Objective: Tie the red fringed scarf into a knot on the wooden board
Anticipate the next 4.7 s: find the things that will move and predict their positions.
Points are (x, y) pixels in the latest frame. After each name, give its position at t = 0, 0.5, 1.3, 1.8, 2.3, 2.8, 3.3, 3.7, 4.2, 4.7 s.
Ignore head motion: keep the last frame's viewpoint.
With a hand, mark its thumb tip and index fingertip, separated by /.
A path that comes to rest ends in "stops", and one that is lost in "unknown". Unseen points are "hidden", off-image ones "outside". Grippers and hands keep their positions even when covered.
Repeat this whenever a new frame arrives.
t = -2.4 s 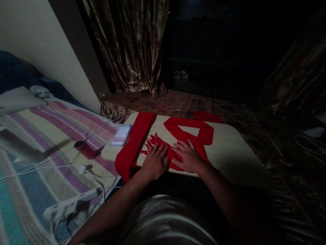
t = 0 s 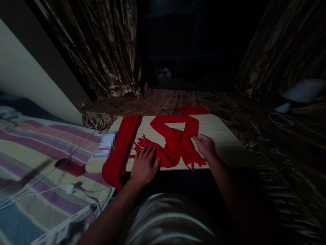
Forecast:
red fringed scarf: (173, 139) (173, 139) (173, 139) (173, 139) (173, 137) (174, 132) (176, 127) (176, 127) (181, 129) (184, 130)
left hand: (158, 158)/(156, 148) (158, 158)/(156, 148) (158, 159)/(156, 148) (158, 159)/(156, 148) (169, 150)/(164, 140) (177, 143)/(170, 130) (174, 143)/(172, 133) (172, 144)/(170, 136) (172, 147)/(175, 136) (173, 143)/(173, 134)
right hand: (194, 136)/(198, 144) (194, 135)/(198, 144) (194, 135)/(197, 143) (192, 137)/(193, 140) (183, 137)/(180, 131) (180, 131)/(180, 132) (178, 120)/(177, 125) (183, 116)/(186, 98) (195, 104)/(205, 95) (199, 113)/(209, 101)

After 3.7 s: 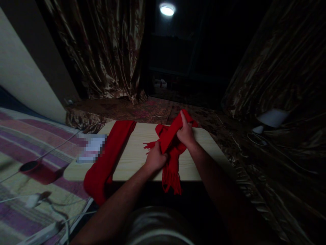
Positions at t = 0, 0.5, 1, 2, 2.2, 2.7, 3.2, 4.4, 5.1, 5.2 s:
red fringed scarf: (171, 137) (175, 140) (178, 141) (174, 148) (176, 149) (175, 144) (166, 145) (176, 133) (173, 131) (174, 131)
right hand: (178, 127)/(182, 112) (190, 118)/(199, 111) (193, 126)/(201, 117) (178, 173)/(165, 172) (190, 177)/(180, 179) (194, 156)/(188, 140) (168, 147)/(162, 143) unknown

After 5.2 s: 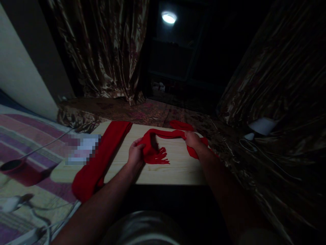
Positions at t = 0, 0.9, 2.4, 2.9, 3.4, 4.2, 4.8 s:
left hand: (145, 145)/(141, 139) (146, 146)/(143, 139) (135, 136)/(132, 133) (133, 135)/(132, 133) (135, 122)/(138, 126) unknown
right hand: (187, 138)/(185, 137) (182, 145)/(180, 144) (189, 137)/(189, 131) (185, 144)/(186, 141) (145, 146)/(142, 139) (147, 155)/(144, 155) (148, 164)/(146, 163)

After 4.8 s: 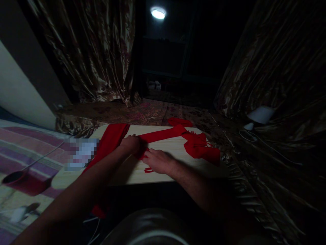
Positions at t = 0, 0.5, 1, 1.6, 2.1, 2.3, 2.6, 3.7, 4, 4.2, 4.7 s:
left hand: (141, 146)/(139, 142) (141, 136)/(140, 133) unknown
right hand: (148, 163)/(146, 162) (162, 152)/(158, 146) (165, 162)/(166, 159) (150, 158)/(151, 146) (159, 168)/(153, 154) (168, 169)/(161, 164) (163, 160)/(156, 159) (155, 160)/(155, 161) (155, 160)/(156, 161) (155, 160)/(156, 161) (156, 157)/(154, 159)

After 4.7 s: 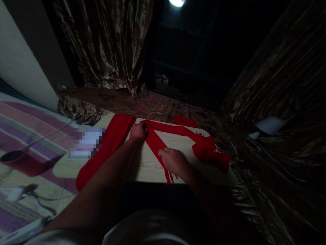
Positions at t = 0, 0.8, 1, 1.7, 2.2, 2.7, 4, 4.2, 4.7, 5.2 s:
right hand: (164, 156)/(161, 157) (161, 159)/(159, 159) (161, 160)/(159, 159) (161, 160)/(156, 155) (160, 162)/(157, 159) (167, 170)/(166, 171) (176, 166)/(174, 161) (179, 172)/(182, 173) (178, 161)/(180, 164) (199, 155)/(195, 151)

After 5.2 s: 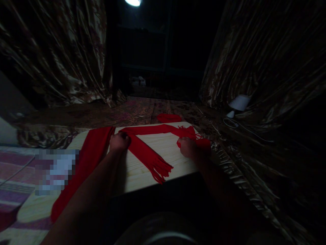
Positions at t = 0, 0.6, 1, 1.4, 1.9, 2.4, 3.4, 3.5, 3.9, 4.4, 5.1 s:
red fringed scarf: (155, 129) (157, 130) (157, 130) (157, 130) (157, 126) (158, 123) (156, 126) stops
right hand: (183, 147)/(180, 144) (176, 140)/(176, 131) (170, 136)/(170, 135) (169, 140)/(169, 137) (169, 130)/(170, 126) (173, 125)/(172, 122) (173, 132)/(171, 125) (171, 134)/(171, 129) (174, 139)/(174, 132) (181, 140)/(190, 133) (187, 151)/(186, 151)

